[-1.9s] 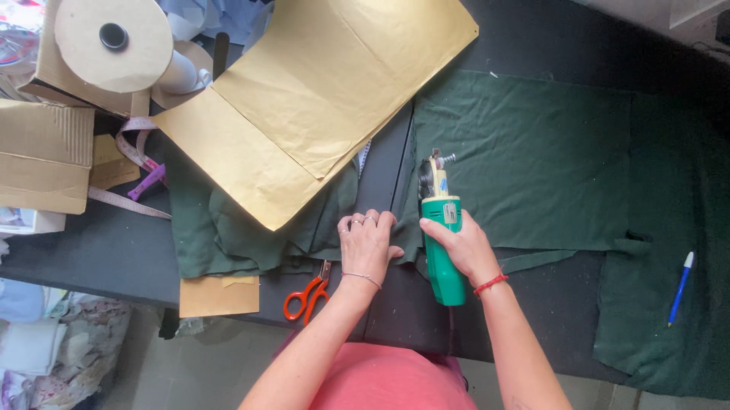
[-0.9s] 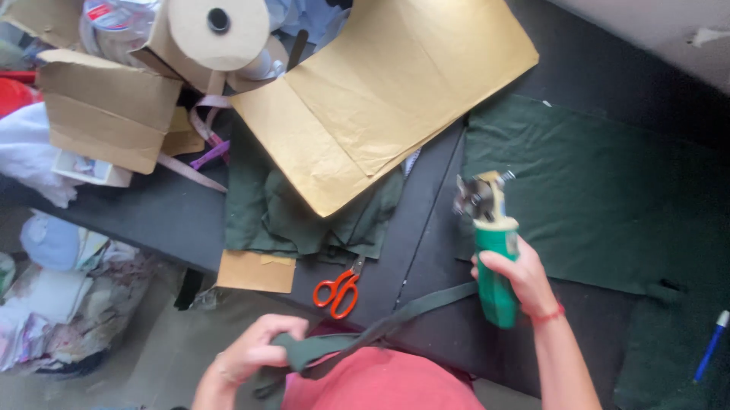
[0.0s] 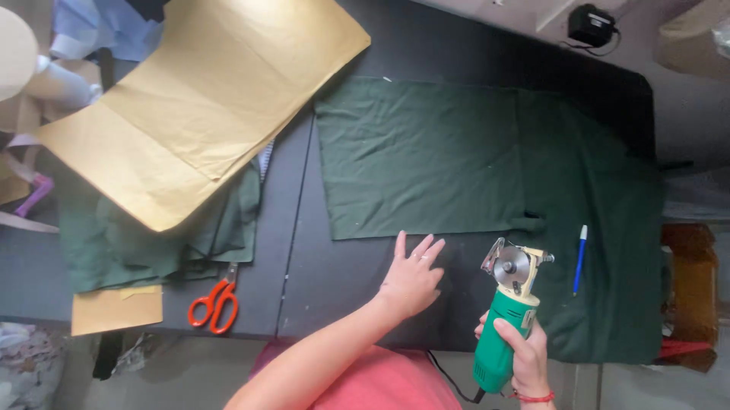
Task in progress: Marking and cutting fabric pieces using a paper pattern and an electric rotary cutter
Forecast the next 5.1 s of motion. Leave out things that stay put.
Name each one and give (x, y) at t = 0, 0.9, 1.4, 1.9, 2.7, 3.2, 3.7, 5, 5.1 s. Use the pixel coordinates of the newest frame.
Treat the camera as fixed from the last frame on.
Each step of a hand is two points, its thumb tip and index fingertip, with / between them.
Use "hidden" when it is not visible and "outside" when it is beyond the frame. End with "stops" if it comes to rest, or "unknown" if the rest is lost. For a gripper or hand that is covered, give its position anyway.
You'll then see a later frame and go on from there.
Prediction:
green electric rotary cutter: (509, 314) (556, 332) (548, 349) (549, 327) (555, 353) (537, 343) (525, 326) (500, 239) (497, 240)
dark green fabric panel: (422, 159) (408, 240) (355, 216) (344, 219) (364, 233) stops
left hand: (435, 294)/(440, 272) (340, 237)/(324, 217) (280, 186)/(280, 178) (463, 273)/(462, 275) (480, 295)/(479, 261) (471, 311)/(483, 304) (469, 316)/(480, 310) (446, 273)/(453, 267) (445, 273)/(453, 267)
right hand: (497, 323)/(493, 317) (546, 341)/(542, 335) (543, 363)/(536, 334) (543, 344)/(537, 319) (553, 372)/(543, 344) (528, 355)/(526, 331) (516, 337)/(513, 316) (510, 264)/(497, 236) (508, 263)/(495, 235)

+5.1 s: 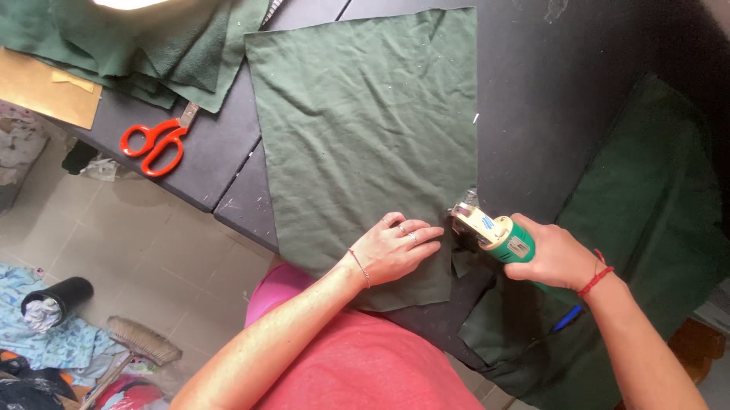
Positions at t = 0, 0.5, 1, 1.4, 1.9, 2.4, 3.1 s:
green electric rotary cutter: (505, 241) (488, 241) (463, 226) (451, 201) (442, 174) (437, 137) (435, 99)
left hand: (424, 247)/(438, 245) (424, 250)/(439, 249) (422, 259)/(445, 249) (422, 262)/(442, 252) (421, 262)/(447, 250) (426, 261)/(449, 249) (425, 257)/(451, 227)
right hand: (502, 272)/(505, 235) (474, 266)/(485, 233) (442, 243)/(460, 220) (428, 216)/(448, 201) (419, 188)/(442, 181) (422, 151)/(442, 154) (420, 120)/(442, 122)

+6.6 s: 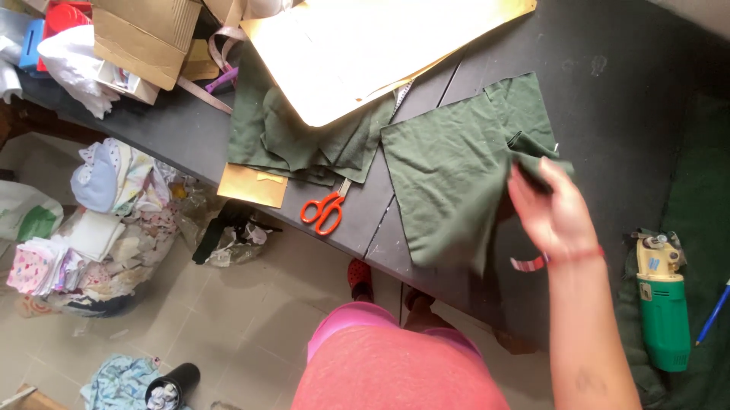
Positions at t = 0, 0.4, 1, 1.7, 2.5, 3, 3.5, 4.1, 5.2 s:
dark green fabric panel: (456, 182) (338, 147) (417, 183) (497, 171) (453, 198) stops
long dark green fabric offcut: (527, 120) (527, 159) stops
large brown paper pattern: (371, 46) (371, 46) (386, 16) (371, 12) (441, 28) (436, 50) stops
dark green fabric panel: (319, 139) (319, 139) (319, 139) (319, 139) (319, 139) (293, 101) (438, 282) (458, 151) (458, 151)
dark green fabric panel: (249, 131) (249, 131) (249, 131) (249, 131) (249, 131) (249, 131) (249, 131) (249, 131) (163, 36)
small brown paper pocket pattern: hidden hidden (293, 36) (293, 36) (293, 36) (293, 36) (293, 36) (293, 36) (273, 64)
right hand: (542, 164)/(527, 156) (485, 236)/(483, 239) (465, 232)/(464, 228) (547, 226)/(539, 204) (452, 276)/(438, 272) (455, 261)/(450, 249) (514, 292)/(522, 284) (482, 301)/(470, 290) (429, 265)/(439, 230)

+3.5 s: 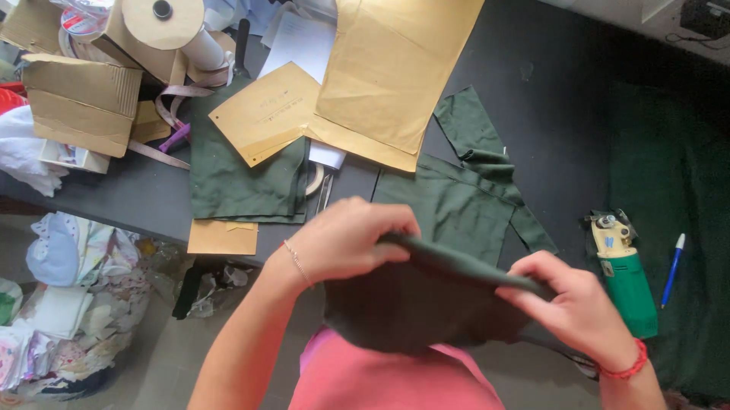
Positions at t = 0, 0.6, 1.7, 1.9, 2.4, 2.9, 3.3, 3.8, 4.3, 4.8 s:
dark green fabric panel: (433, 296) (427, 166) stops
dark green fabric panel: (242, 180) (242, 180) (126, 120) (211, 179) (443, 234) (438, 234) (434, 238) (447, 233) (432, 234) (430, 228)
small brown paper pocket pattern: (268, 112) (268, 112) (236, 114) (291, 205) stops
left hand: (399, 255)/(408, 243) (310, 245)/(327, 240) (98, 148)/(107, 103) (150, 225)/(151, 212) (381, 228)/(361, 213) (388, 263)/(394, 260) (389, 206)/(365, 195) (387, 215)/(373, 202) (387, 208)/(370, 183) (387, 205)/(378, 203)
right hand: (505, 296)/(510, 287) (477, 305)/(464, 297) (421, 280)/(424, 245) (430, 278)/(433, 244) (501, 252)/(514, 220) (503, 283)/(485, 283) (491, 249)/(485, 235) (496, 254)/(488, 242) (452, 246)/(452, 234) (439, 254)/(436, 245)

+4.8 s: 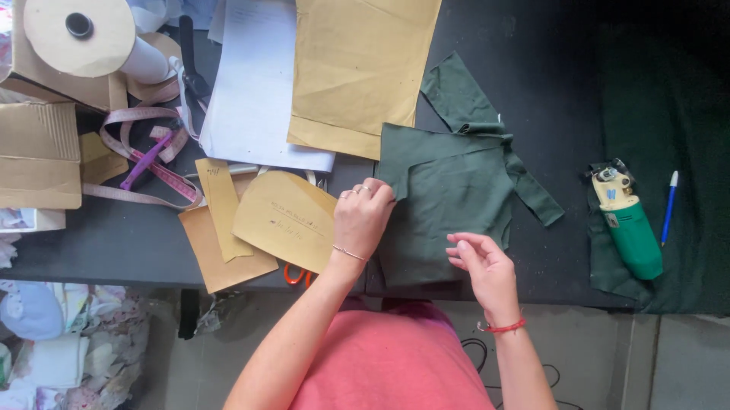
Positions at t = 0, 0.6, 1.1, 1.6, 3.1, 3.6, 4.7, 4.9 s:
dark green fabric panel: (416, 143) (416, 143) (416, 143) (416, 143) (416, 143) (416, 143) (430, 216) (425, 236)
dark green fabric panel: (443, 216) (452, 204) (528, 255) (320, 157) (241, 193) stops
left hand: (393, 199)/(385, 201) (413, 217)/(403, 222) (396, 261)/(419, 240) (49, 262)/(47, 242) (99, 233)/(89, 238) (95, 231)/(80, 237) (416, 240)/(404, 229) (426, 285)/(415, 259)
right hand: (460, 245)/(454, 235) (418, 196)/(414, 198) (553, 259)/(542, 233) (506, 81)/(487, 76) (302, 80)/(301, 73) (307, 81)/(309, 70) (479, 244)/(466, 263) (492, 239)/(445, 270)

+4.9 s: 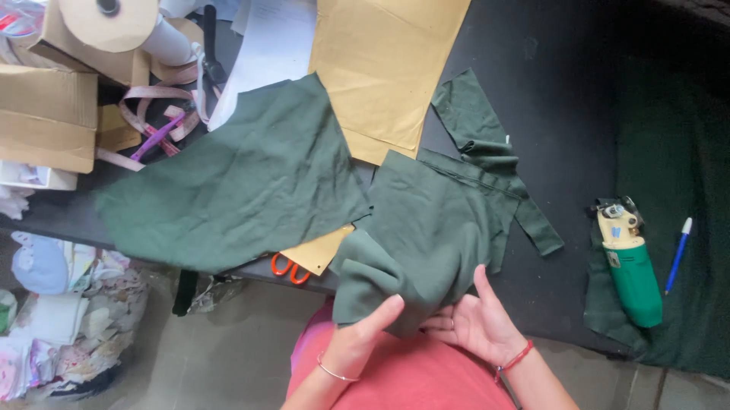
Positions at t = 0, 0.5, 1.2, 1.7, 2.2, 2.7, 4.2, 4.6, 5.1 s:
dark green fabric panel: (485, 205) (485, 205) (485, 205) (485, 205) (485, 205) (485, 205) (486, 251) (471, 264) (285, 284)
dark green fabric panel: (411, 251) (312, 285) (221, 186) (211, 195) (229, 192) (239, 185) stops
left hand: (398, 298)/(393, 271) (133, 299)/(156, 277) (126, 271)/(120, 268) (111, 282)/(104, 274) (143, 265)/(123, 266) (122, 249)/(119, 231) (454, 324)/(474, 253) (337, 250)/(369, 252) (176, 289)/(194, 268)
right hand: (479, 263)/(428, 287) (465, 223)/(461, 218) (327, 202)/(323, 208) (327, 211)/(322, 214) (346, 211)/(358, 192) (499, 250)/(515, 238) (512, 262)/(529, 227) (536, 280)/(541, 227) (394, 251)/(390, 234)

